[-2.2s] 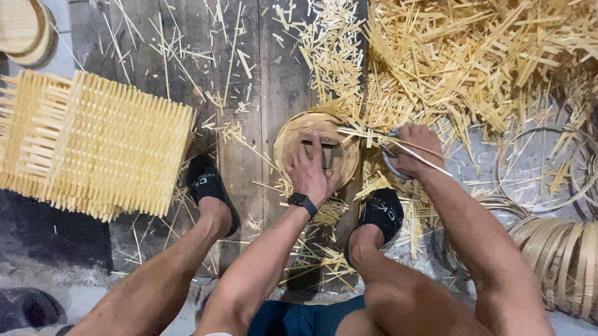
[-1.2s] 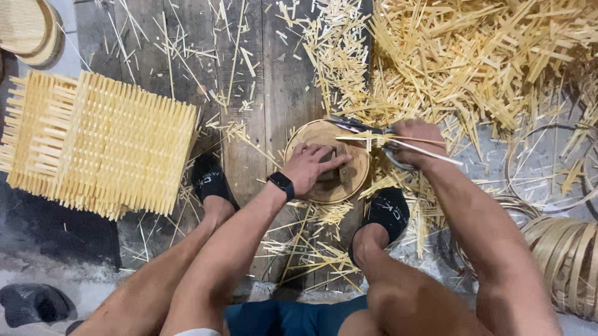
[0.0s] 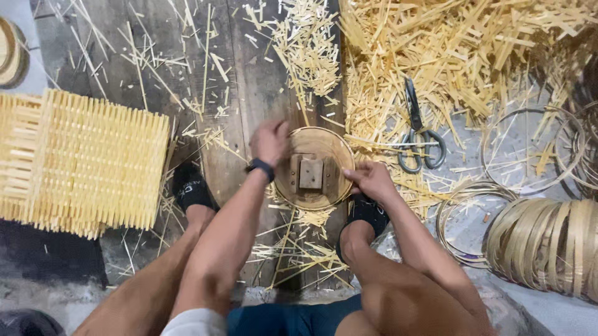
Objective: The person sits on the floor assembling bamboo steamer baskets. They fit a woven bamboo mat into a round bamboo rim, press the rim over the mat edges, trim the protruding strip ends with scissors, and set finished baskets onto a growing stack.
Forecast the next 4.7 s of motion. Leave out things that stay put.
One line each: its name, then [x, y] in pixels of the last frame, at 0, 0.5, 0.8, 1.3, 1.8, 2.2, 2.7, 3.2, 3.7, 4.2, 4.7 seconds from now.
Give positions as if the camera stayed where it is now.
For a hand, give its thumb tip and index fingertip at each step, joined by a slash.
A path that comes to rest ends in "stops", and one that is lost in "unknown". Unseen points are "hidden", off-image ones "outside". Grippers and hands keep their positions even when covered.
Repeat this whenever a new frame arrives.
round wooden mold with block handle: [313, 169] [312, 169] [316, 160] [312, 150] [312, 149] [329, 151] [330, 135] [367, 144] [316, 139] [297, 141] hidden
round woven bamboo tray: [313, 169] [312, 169] [315, 160] [312, 150] [311, 150] [332, 132] [329, 113] [257, 90] outside stops
square woven bamboo mat: [93, 161] [93, 161] [93, 161] [93, 161] [93, 161] [93, 161] [93, 161] [93, 161] [93, 161] [87, 147] [285, 138]
left hand: [297, 126]/[292, 120] [282, 147]/[277, 145] [296, 184]/[301, 180] [292, 178]/[294, 175] [292, 178]/[292, 175] [310, 151]/[303, 138] [297, 111]/[301, 106] [232, 118]/[236, 116] [278, 126]/[270, 114] [152, 150]/[141, 142] [298, 192]/[303, 176]
right hand: [343, 167]/[347, 166] [347, 168]/[346, 172] [344, 179]/[340, 184] [334, 179]/[331, 192] [329, 181]/[331, 189] [331, 153]/[327, 150] [339, 144]/[333, 137] [386, 152]/[376, 134] [357, 140]/[344, 140] [337, 153]/[332, 149] [342, 140]/[343, 138]

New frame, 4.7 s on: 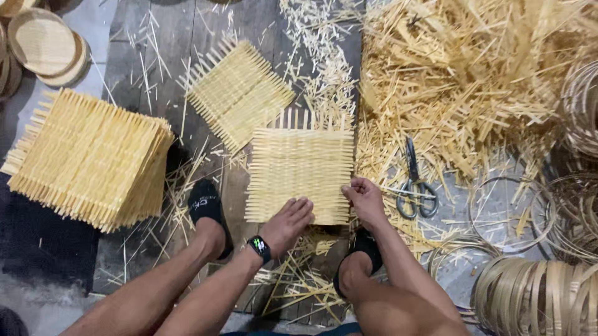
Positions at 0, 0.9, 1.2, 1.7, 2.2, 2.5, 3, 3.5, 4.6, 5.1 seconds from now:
square woven bamboo mat: [301, 174] [297, 187] [292, 190] [313, 180] stops
thin bamboo rim hoop: hidden hidden [486, 297] [380, 168] [368, 285] [363, 285] [325, 213] [313, 166] [313, 177] [312, 179]
left hand: [305, 224]/[311, 210] [260, 192]/[253, 193] [253, 185]/[240, 173] [316, 161]/[333, 158] [316, 172]/[331, 214] [305, 168]/[318, 221] [273, 139]/[290, 159] [249, 137]/[263, 153] [277, 166]/[276, 154] [270, 170]/[271, 165]
right hand: [348, 184]/[348, 183] [396, 195]/[405, 194] [478, 237]/[479, 238] [424, 248]/[419, 236] [340, 232]/[345, 215] [325, 226]/[336, 219] [332, 206]/[346, 199] [327, 217]/[334, 204] [353, 171]/[360, 167] [353, 175]/[357, 173]

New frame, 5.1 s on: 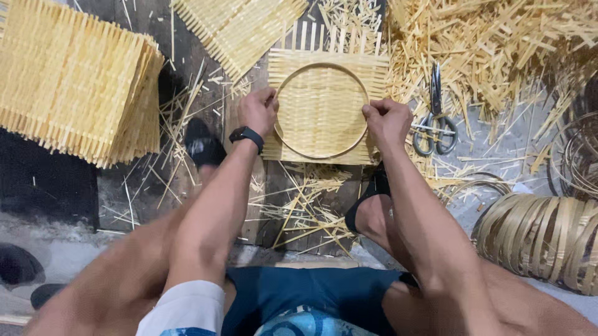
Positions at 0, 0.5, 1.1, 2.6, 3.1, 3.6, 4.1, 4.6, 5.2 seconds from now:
dark metal scissors: [435, 115] [435, 115] [435, 115] [435, 115] [435, 115] [435, 115] [435, 115] [435, 115] [427, 131]
round wooden mold with block handle: hidden hidden hidden hidden hidden hidden hidden [341, 127] [319, 129]
square woven bamboo mat: [325, 107] [325, 107] [325, 107] [337, 108] [341, 108] [326, 117] [325, 118] [356, 100] [336, 97]
thin bamboo rim hoop: [321, 111] [326, 112] [324, 112] [332, 121] [333, 120] [326, 118] [325, 120] [352, 101] hidden
left hand: [275, 101]/[276, 95] [285, 102]/[277, 95] [282, 102]/[269, 103] [331, 76]/[329, 70] [327, 73]/[329, 70] [326, 65]/[321, 76] [328, 61]/[315, 74] [332, 109]/[329, 92] [331, 147]/[320, 104]
right hand: [368, 107]/[372, 105] [370, 108]/[376, 105] [370, 110]/[390, 104] [302, 167]/[305, 131] [297, 161]/[301, 131] [338, 70]/[335, 69] [347, 72]/[346, 94] [494, 107]/[507, 114] [413, 153]/[434, 141]

